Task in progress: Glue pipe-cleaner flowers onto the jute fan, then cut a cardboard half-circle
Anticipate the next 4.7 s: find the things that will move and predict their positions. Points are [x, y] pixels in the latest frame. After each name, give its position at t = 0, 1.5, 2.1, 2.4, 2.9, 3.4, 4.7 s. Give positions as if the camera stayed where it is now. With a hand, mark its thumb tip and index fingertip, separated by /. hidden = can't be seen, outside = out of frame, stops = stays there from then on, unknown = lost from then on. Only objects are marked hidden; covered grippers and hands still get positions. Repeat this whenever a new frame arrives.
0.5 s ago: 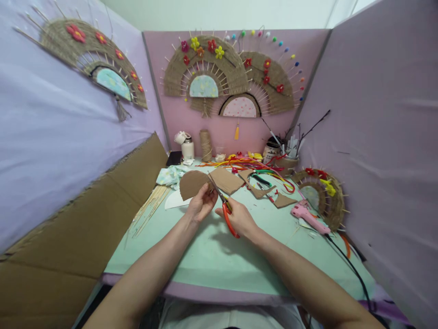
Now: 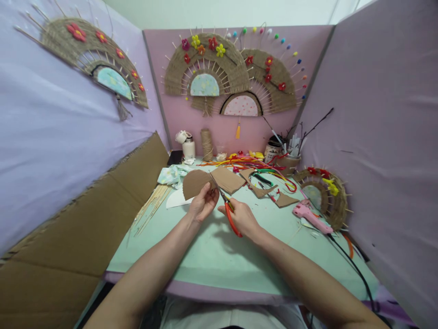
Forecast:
brown cardboard half-circle: [198, 184] [209, 186] [210, 188] [205, 185] stops
red-handled scissors: [227, 205] [246, 191] [238, 196] [234, 199] stops
left hand: [210, 184]/[209, 180] [227, 196]/[224, 187] [212, 183]/[210, 177] [206, 180]/[204, 176] [210, 180]/[206, 175] stops
right hand: [219, 206]/[228, 212] [230, 193]/[236, 193] [227, 196]/[231, 199] [225, 204]/[228, 200] [226, 202]/[227, 210] [229, 197]/[226, 214] [226, 200]/[232, 216]

